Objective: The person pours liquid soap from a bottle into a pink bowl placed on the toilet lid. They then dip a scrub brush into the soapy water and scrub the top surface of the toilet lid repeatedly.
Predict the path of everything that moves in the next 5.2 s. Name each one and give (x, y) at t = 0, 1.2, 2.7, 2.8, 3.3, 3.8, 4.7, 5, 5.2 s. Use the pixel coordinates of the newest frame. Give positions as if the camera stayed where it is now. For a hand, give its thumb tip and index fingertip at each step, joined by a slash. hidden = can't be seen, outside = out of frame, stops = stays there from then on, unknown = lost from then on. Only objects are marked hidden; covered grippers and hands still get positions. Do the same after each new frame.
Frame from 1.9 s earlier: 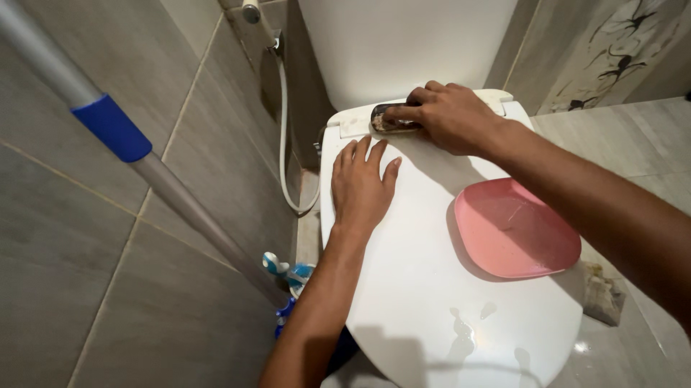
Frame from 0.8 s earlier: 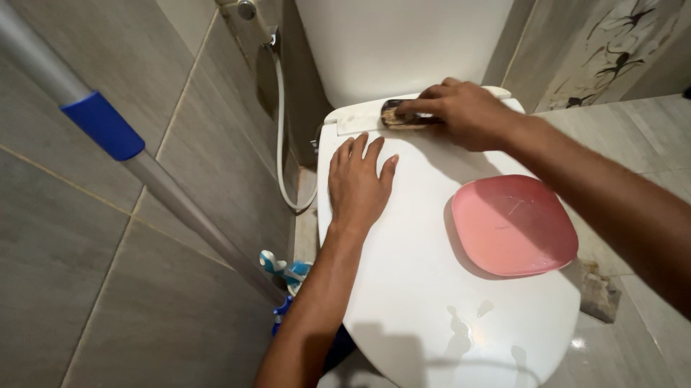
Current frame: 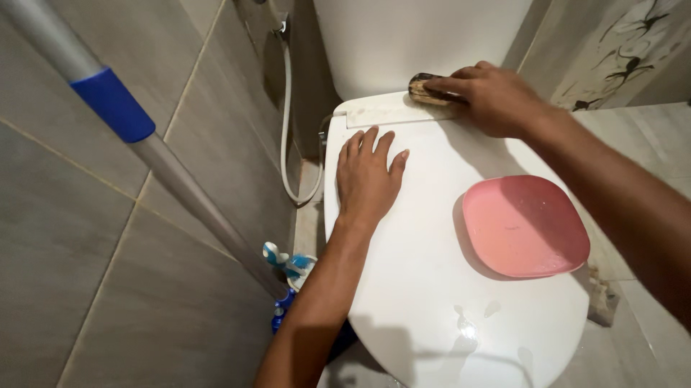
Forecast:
wooden scrub brush: (434, 91) (429, 89) (429, 84) (417, 87) (397, 87) (370, 93) (360, 101) (350, 100) (365, 97)
left hand: (404, 155)/(390, 135) (407, 154)/(393, 134) (405, 154)/(389, 134) (404, 153)/(390, 134) (404, 152)/(388, 133) (392, 151)/(370, 131) stops
right hand: (445, 109)/(430, 84) (436, 110)/(422, 84) (437, 101)/(424, 78) (424, 103)/(410, 81) (403, 101)/(390, 80) (377, 108)/(358, 87) (368, 112)/(348, 93) (357, 110)/(340, 90) (375, 110)/(356, 88)

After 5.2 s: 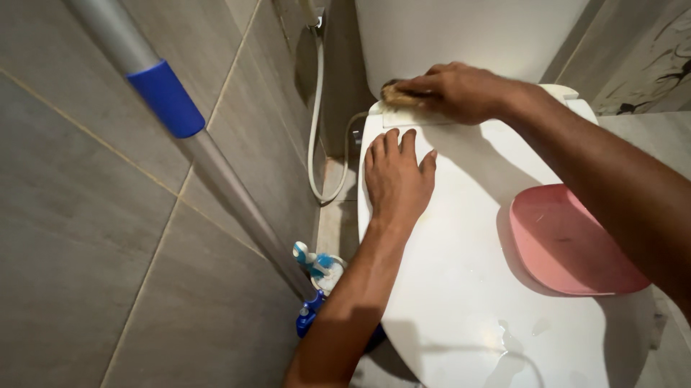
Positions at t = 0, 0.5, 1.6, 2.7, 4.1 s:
wooden scrub brush: (407, 96) (420, 97) (433, 94) (429, 96) (440, 92)
right hand: (417, 109)/(398, 87) (432, 110)/(412, 88) (441, 107)/(428, 86) (442, 112)/(427, 87) (455, 105)/(434, 83)

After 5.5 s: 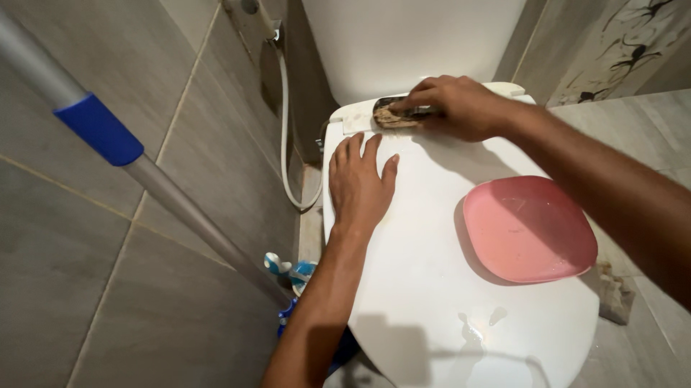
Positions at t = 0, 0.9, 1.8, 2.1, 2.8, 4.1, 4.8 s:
wooden scrub brush: (399, 113) (403, 94) (421, 90) (400, 110) (454, 84) (451, 86) (471, 99)
left hand: (395, 158)/(377, 136) (416, 166)/(390, 142) (415, 155)/(396, 136) (416, 155)/(395, 134) (414, 153)/(394, 134) stops
right hand: (421, 125)/(396, 106) (416, 104)/(404, 86) (433, 103)/(419, 81) (420, 124)/(400, 104) (465, 102)/(455, 80) (466, 96)/(454, 78) (490, 116)/(478, 93)

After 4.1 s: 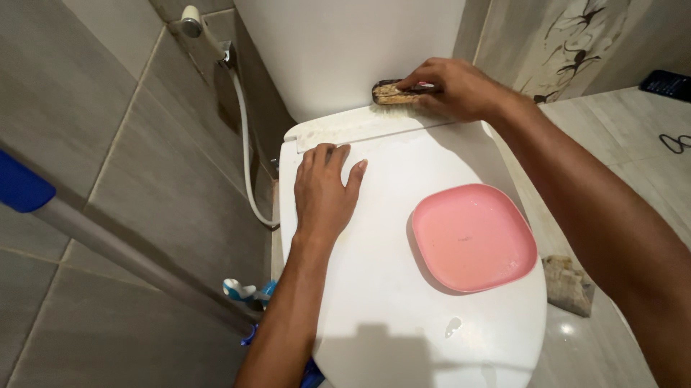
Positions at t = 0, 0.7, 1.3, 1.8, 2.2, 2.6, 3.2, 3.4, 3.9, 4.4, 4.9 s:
wooden scrub brush: (399, 94) (419, 105) (445, 93) (447, 90) (446, 90) (432, 97) (408, 101) (407, 102) (423, 90) (433, 89) (409, 96)
right hand: (414, 103)/(401, 86) (438, 121)/(425, 99) (458, 107)/(450, 84) (452, 111)/(449, 86) (452, 109)/(448, 85) (441, 115)/(435, 92) (419, 119)/(412, 93) (419, 117)/(406, 94) (435, 107)/(426, 82) (450, 108)/(433, 85) (424, 104)/(408, 85)

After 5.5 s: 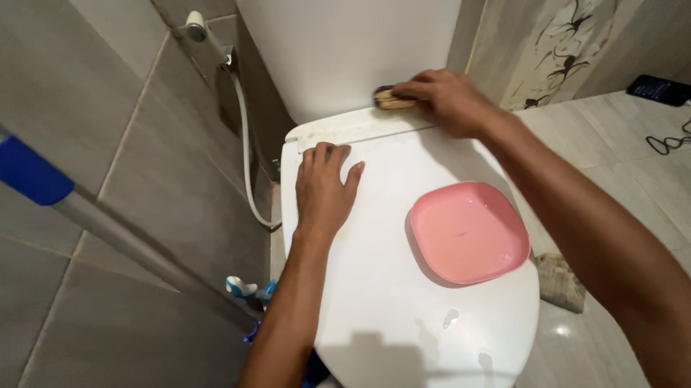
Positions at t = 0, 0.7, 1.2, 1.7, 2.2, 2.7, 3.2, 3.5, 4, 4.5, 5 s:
wooden scrub brush: (399, 98) (382, 108) (392, 115) (397, 117) (390, 118) (402, 118) (410, 117) (445, 103) (455, 95) (450, 90) (435, 91)
right hand: (417, 105)/(399, 87) (406, 115)/(380, 99) (411, 127)/(391, 110) (415, 130)/(399, 112) (407, 134)/(391, 116) (422, 130)/(405, 115) (430, 130)/(412, 116) (465, 117)/(443, 101) (473, 114)/(455, 92) (467, 107)/(449, 85) (450, 106)/(432, 86)

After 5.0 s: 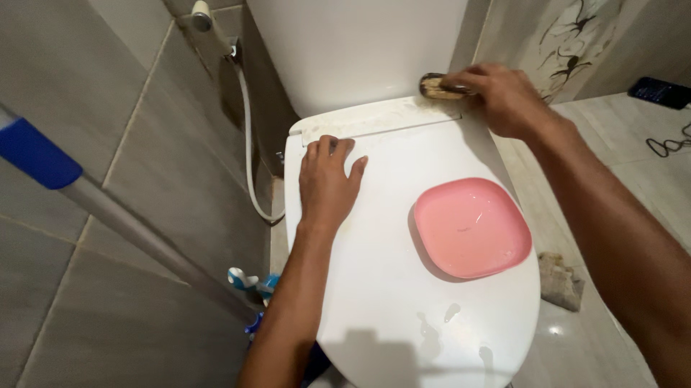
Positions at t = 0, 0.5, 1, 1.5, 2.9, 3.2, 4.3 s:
wooden scrub brush: (445, 87) (409, 91) (354, 104) (320, 108) (308, 115) (290, 119) (308, 128)
left hand: (364, 161)/(352, 145) (366, 162)/(353, 145) (359, 158)/(349, 147) (359, 163)/(342, 144) (326, 167)/(307, 152) stops
right hand: (460, 103)/(442, 83) (424, 101)/(409, 85) (373, 112)/(352, 98) (335, 115)/(319, 100) (322, 118)/(299, 111) (308, 122)/(281, 115) (322, 138)/(297, 131)

